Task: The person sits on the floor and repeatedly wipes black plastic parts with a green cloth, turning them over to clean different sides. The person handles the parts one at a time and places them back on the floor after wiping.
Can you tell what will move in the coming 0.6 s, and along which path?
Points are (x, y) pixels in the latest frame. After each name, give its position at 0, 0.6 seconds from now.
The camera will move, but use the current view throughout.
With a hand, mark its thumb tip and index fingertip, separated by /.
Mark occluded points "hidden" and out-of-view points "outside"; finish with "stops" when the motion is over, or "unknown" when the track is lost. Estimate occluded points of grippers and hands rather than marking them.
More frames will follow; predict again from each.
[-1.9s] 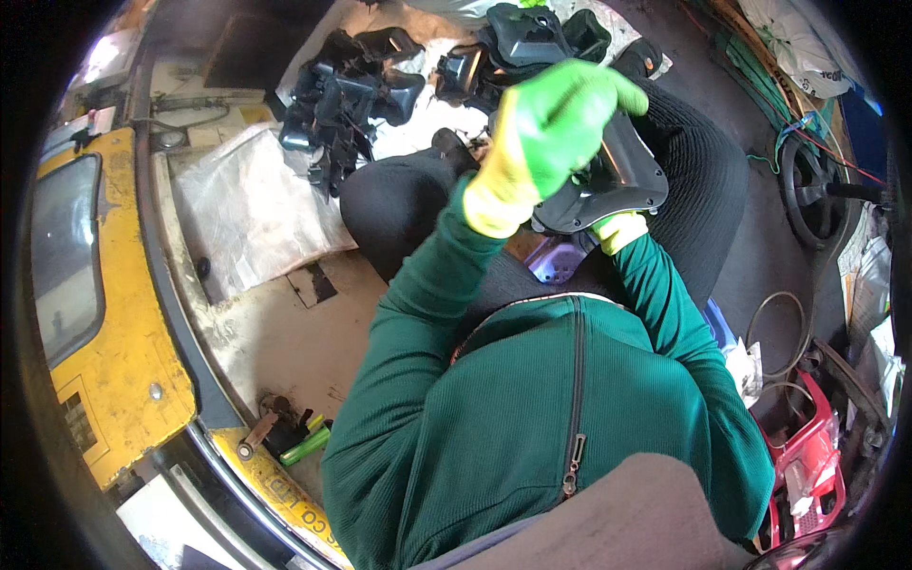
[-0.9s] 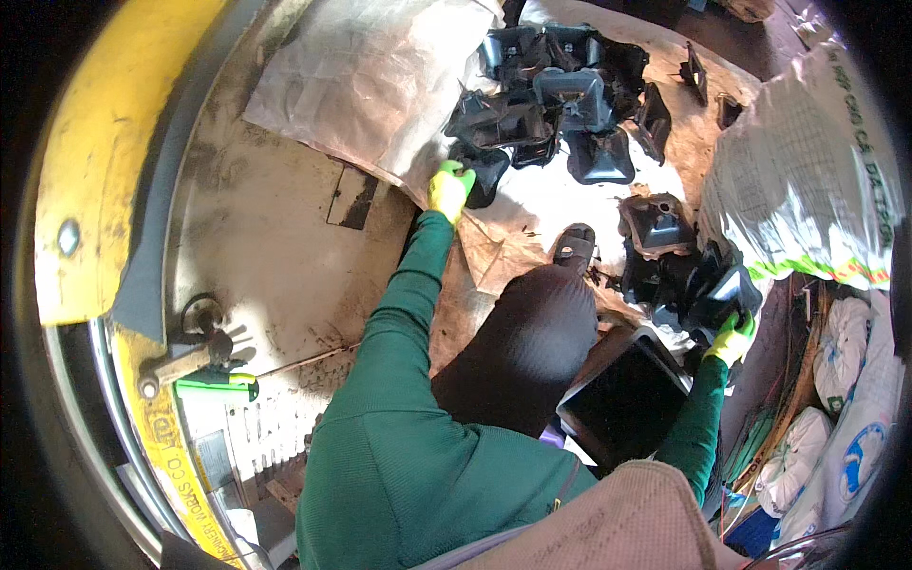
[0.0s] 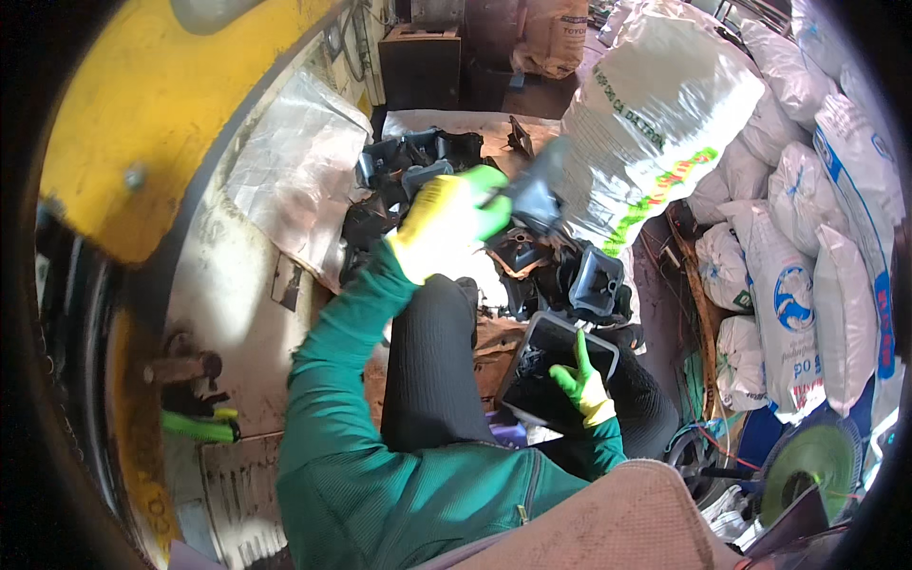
black plastic horn-shaped part: (536, 192) (626, 355)
left hand: (487, 202)/(485, 185) (642, 403)/(630, 397)
right hand: (551, 377)/(579, 336) (584, 387)/(597, 373)

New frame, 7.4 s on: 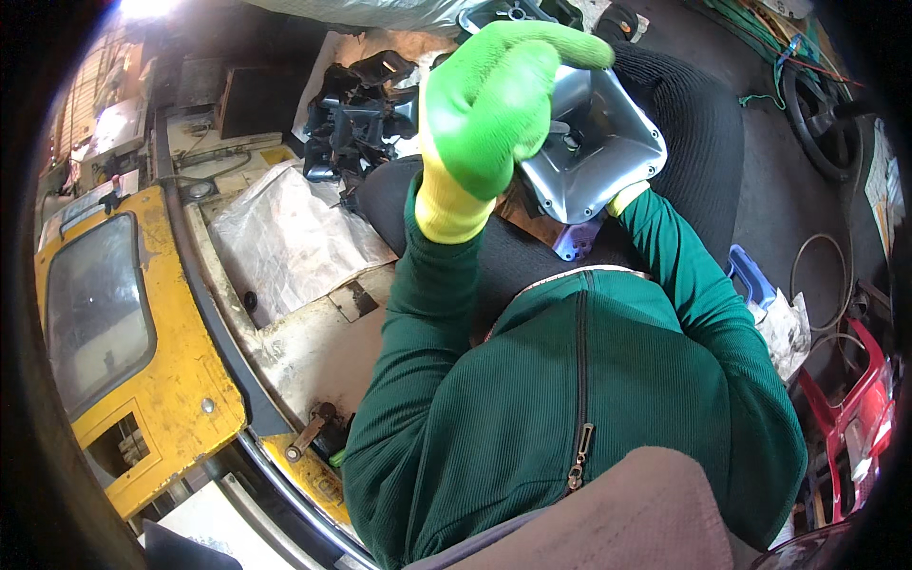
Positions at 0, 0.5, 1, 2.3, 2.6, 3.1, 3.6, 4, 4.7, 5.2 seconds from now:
black plastic horn-shaped part: hidden (588, 165) (559, 108) (508, 45) (499, 32) stops
black plastic horn-shaped part: hidden (342, 205) (342, 205) (401, 215) (407, 212) (333, 202) (465, 49) (579, 111) (608, 79) (591, 124)
L-shaped metal wrench: (553, 128) (384, 154) (300, 182) hidden hidden hidden hidden hidden hidden (527, 169)
left hand: (566, 80)/(602, 83) (581, 70)/(606, 83) (236, 202)/(246, 173) (385, 212)/(384, 220) (385, 223)/(389, 225) (335, 224)/(335, 219) (427, 229)/(425, 207) (490, 176)/(495, 144) (498, 217)/(512, 199) (523, 200)/(515, 160)

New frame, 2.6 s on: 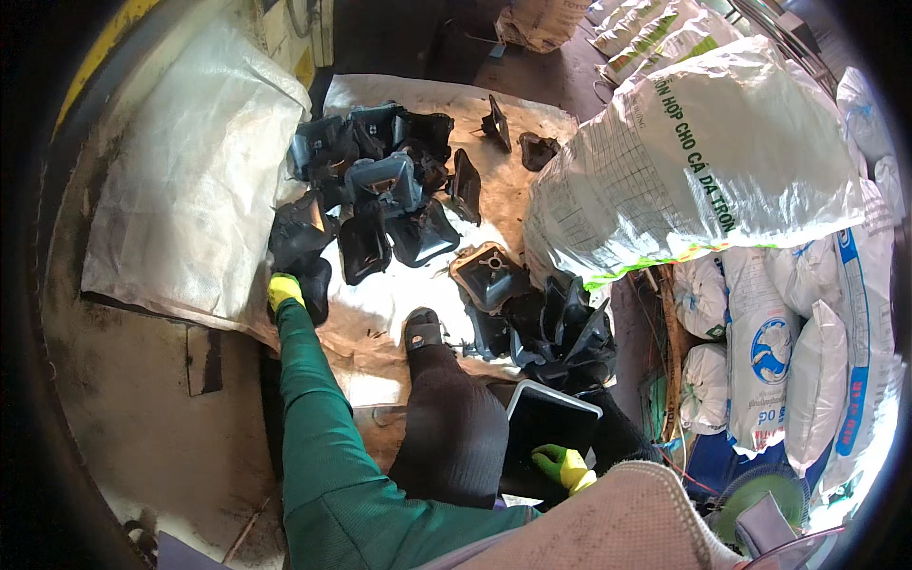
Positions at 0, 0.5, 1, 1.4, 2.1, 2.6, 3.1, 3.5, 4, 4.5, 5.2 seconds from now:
black plastic horn-shaped part: (306, 286) (352, 277) (638, 411) (582, 448) (585, 420) (556, 440) (553, 444) (551, 447) (555, 447) (552, 445) (559, 440)
L-shaped metal wrench: hidden hidden hidden hidden hidden (579, 495) (589, 485) (600, 476) (589, 480) (658, 498) (603, 525)
left hand: (284, 273)/(283, 277) (340, 318)/(342, 308) (590, 540)/(596, 525) (606, 513)/(602, 485) (532, 506)/(530, 488) (560, 509)/(580, 486) (565, 494)/(583, 478) (577, 492)/(599, 477) (563, 488)/(581, 475) (653, 524)/(650, 487) (645, 510)/(652, 456)
right hand: (534, 456)/(533, 450) (586, 450)/(550, 436) (631, 480)/(594, 452) (571, 462)/(589, 450) (553, 467)/(560, 452) (571, 464)/(578, 456) (579, 456)/(591, 445) (579, 457)/(590, 445) (578, 462)/(585, 449) (582, 460)/(581, 446) (583, 464)/(599, 451)

